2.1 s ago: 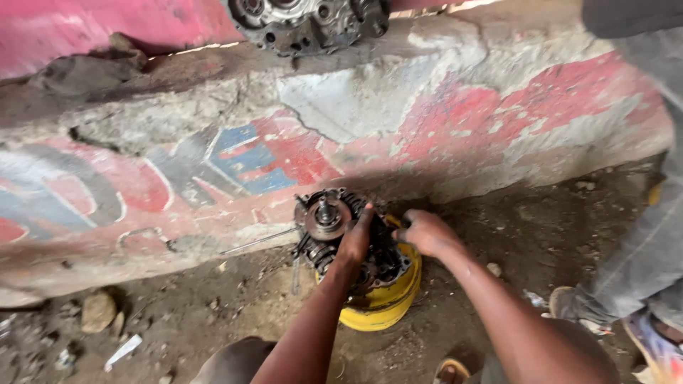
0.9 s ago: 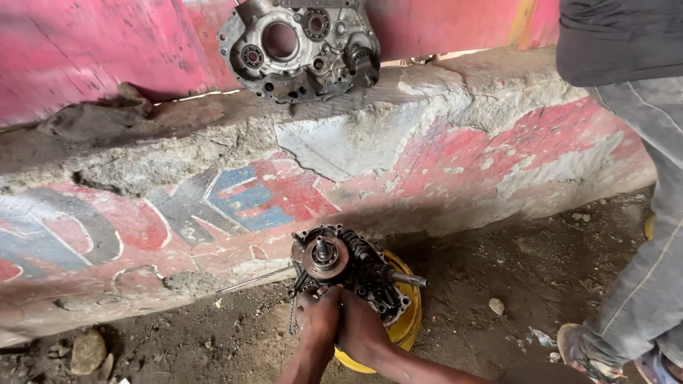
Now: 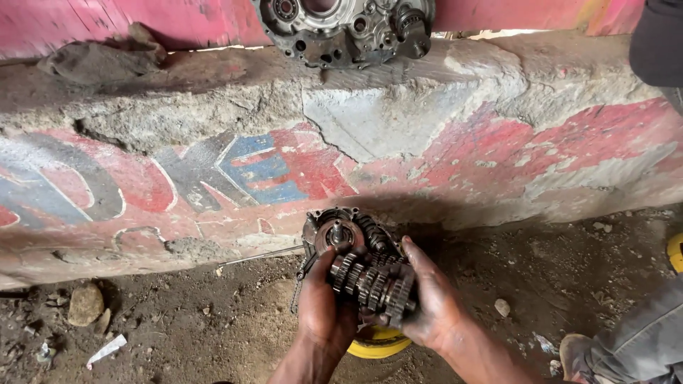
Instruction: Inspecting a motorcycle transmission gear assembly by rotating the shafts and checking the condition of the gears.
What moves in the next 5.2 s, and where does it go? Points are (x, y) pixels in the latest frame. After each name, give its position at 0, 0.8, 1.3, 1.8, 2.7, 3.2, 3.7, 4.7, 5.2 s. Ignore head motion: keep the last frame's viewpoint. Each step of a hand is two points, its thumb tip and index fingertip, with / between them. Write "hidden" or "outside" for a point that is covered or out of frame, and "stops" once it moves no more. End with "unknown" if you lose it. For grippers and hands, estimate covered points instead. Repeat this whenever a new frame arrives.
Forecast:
transmission gear shaft assembly: (371, 286) (387, 268) (396, 267) (393, 271) (399, 270) (402, 279) (409, 281) (407, 285) (413, 287)
left hand: (334, 248)/(351, 244) (373, 283)/(355, 219) (373, 283)/(364, 240) (363, 286)/(366, 250) (355, 272)/(369, 233) (373, 291)/(374, 248) (383, 291)/(362, 263) (400, 300)/(408, 270) (405, 297)/(398, 275)
right hand: (405, 238)/(373, 257) (409, 262)/(400, 257) (417, 264)/(416, 252) (404, 266)/(406, 252) (426, 243)/(418, 241) (458, 267)/(414, 245) (455, 271)/(410, 251) (399, 244)/(401, 243) (404, 244)/(407, 248)

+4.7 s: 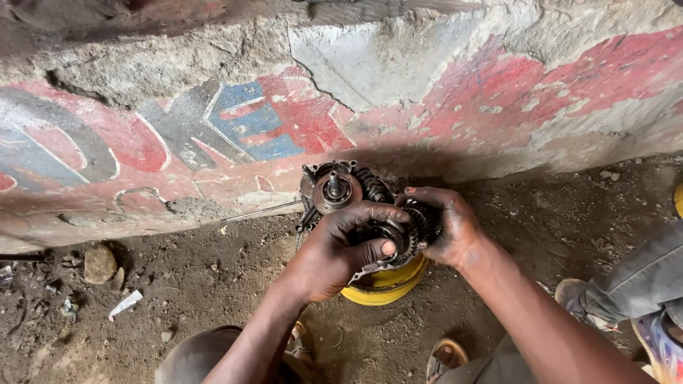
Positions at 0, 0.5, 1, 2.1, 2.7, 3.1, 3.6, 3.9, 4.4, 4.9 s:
transmission gear shaft assembly: (403, 231) (410, 235) (400, 236) (374, 225) (336, 214) (331, 214) (336, 220) (336, 212) (336, 214) (346, 215)
left hand: (396, 246)/(404, 216) (402, 244)/(395, 223) (398, 237)/(396, 205) (385, 208)/(372, 189) (294, 169)/(301, 179) (290, 171)/(299, 176) (288, 176)/(298, 175) (293, 175)/(303, 175) (277, 178)/(285, 176) (309, 178)/(314, 180)
right hand: (396, 192)/(398, 191) (402, 193)/(404, 197) (392, 184)/(385, 201) (376, 193)/(367, 212) (402, 192)/(379, 205) (374, 239)/(371, 205) (367, 257)/(369, 179) (368, 236)/(383, 190) (390, 222)/(382, 205) (384, 203)/(378, 218)

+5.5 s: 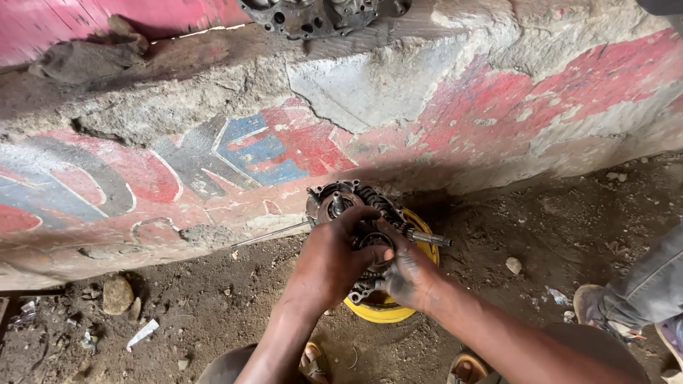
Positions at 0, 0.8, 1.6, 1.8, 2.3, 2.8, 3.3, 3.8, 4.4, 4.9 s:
transmission gear shaft assembly: (371, 250) (359, 251) (364, 241) (381, 232) (377, 237) (397, 240) (372, 239) (377, 239) (356, 239) (349, 246)
left hand: (386, 254)/(380, 215) (357, 231)/(364, 213) (344, 202)/(333, 196) (362, 191)/(378, 207) (354, 210)/(376, 210) (382, 230)/(386, 231) (337, 215)/(358, 213) (344, 212)/(364, 219) (314, 204)/(335, 210) (313, 212)/(335, 220)
right hand: (378, 218)/(363, 239) (365, 240)/(355, 234) (378, 230)/(366, 225) (400, 222)/(375, 211) (383, 202)/(347, 222) (423, 179)/(408, 199) (401, 208)/(403, 216) (421, 186)/(404, 220) (408, 223)/(385, 220) (401, 227)/(381, 229)

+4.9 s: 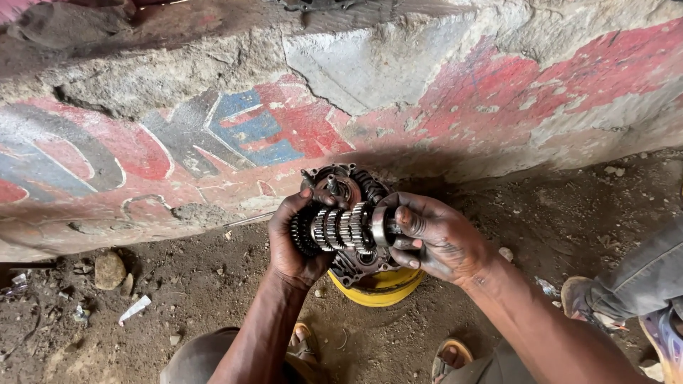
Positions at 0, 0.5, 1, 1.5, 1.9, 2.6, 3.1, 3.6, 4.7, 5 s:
transmission gear shaft assembly: (341, 229) (355, 228) (377, 233) (382, 243) (377, 238) (365, 220) (354, 213) (364, 213) (411, 206) (412, 208)
left hand: (305, 194)/(327, 202) (319, 194)/(336, 200) (344, 210)/(357, 212) (355, 217)/(372, 220) (346, 213)/(363, 214) (326, 204)/(342, 201) (325, 207)/(338, 192) (348, 213)/(355, 180) (367, 231)/(381, 194) (385, 248)/(389, 202)
right hand: (395, 211)/(375, 213) (410, 194)/(388, 205) (430, 158)/(409, 213) (416, 178)/(417, 223) (417, 174)/(414, 219) (426, 163)/(406, 179) (346, 232)/(399, 168) (337, 241)/(387, 171) (439, 175)/(422, 187) (437, 176)/(417, 188)

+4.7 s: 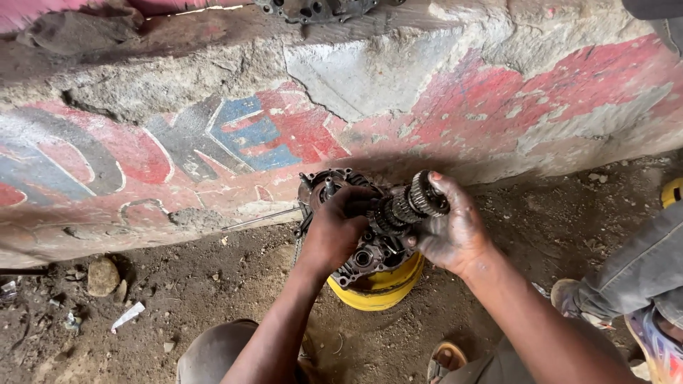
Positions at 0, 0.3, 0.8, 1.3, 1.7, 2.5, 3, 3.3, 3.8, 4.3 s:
transmission gear shaft assembly: (407, 206) (408, 207) (431, 269) (413, 294) (401, 295) stops
left hand: (365, 229)/(378, 195) (382, 246)/(385, 203) (422, 298)/(420, 246) (405, 303)/(402, 274) (400, 304)/(395, 277) (397, 305)/(387, 284) (392, 304)/(384, 290) (393, 305)/(385, 289) (395, 304)/(385, 288) (396, 300)/(388, 278)
right hand: (432, 176)/(416, 190) (431, 176)/(412, 190) (441, 247)/(436, 251) (420, 286)/(423, 285) (407, 284)/(408, 281) (398, 289)/(399, 288) (403, 287)/(401, 287) (401, 287)/(401, 286) (400, 286)/(397, 284) (407, 286)/(403, 283)

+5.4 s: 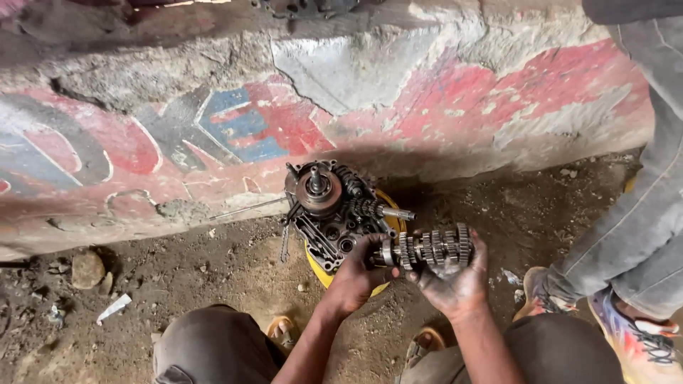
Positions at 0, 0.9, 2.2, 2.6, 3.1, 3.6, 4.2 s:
transmission gear shaft assembly: (425, 249) (390, 236) (389, 273) (382, 277) (380, 276) (378, 278) (373, 281)
left hand: (402, 276)/(392, 243) (370, 256)/(372, 214) (371, 286)/(367, 249) (368, 286)/(354, 245) (367, 286)/(356, 248) stops
right hand: (472, 227)/(434, 229) (423, 221)/(383, 215) (403, 265)/(394, 256) (390, 273)/(385, 262) (378, 269)/(377, 266) (377, 272)/(375, 269) (373, 272)/(368, 268)

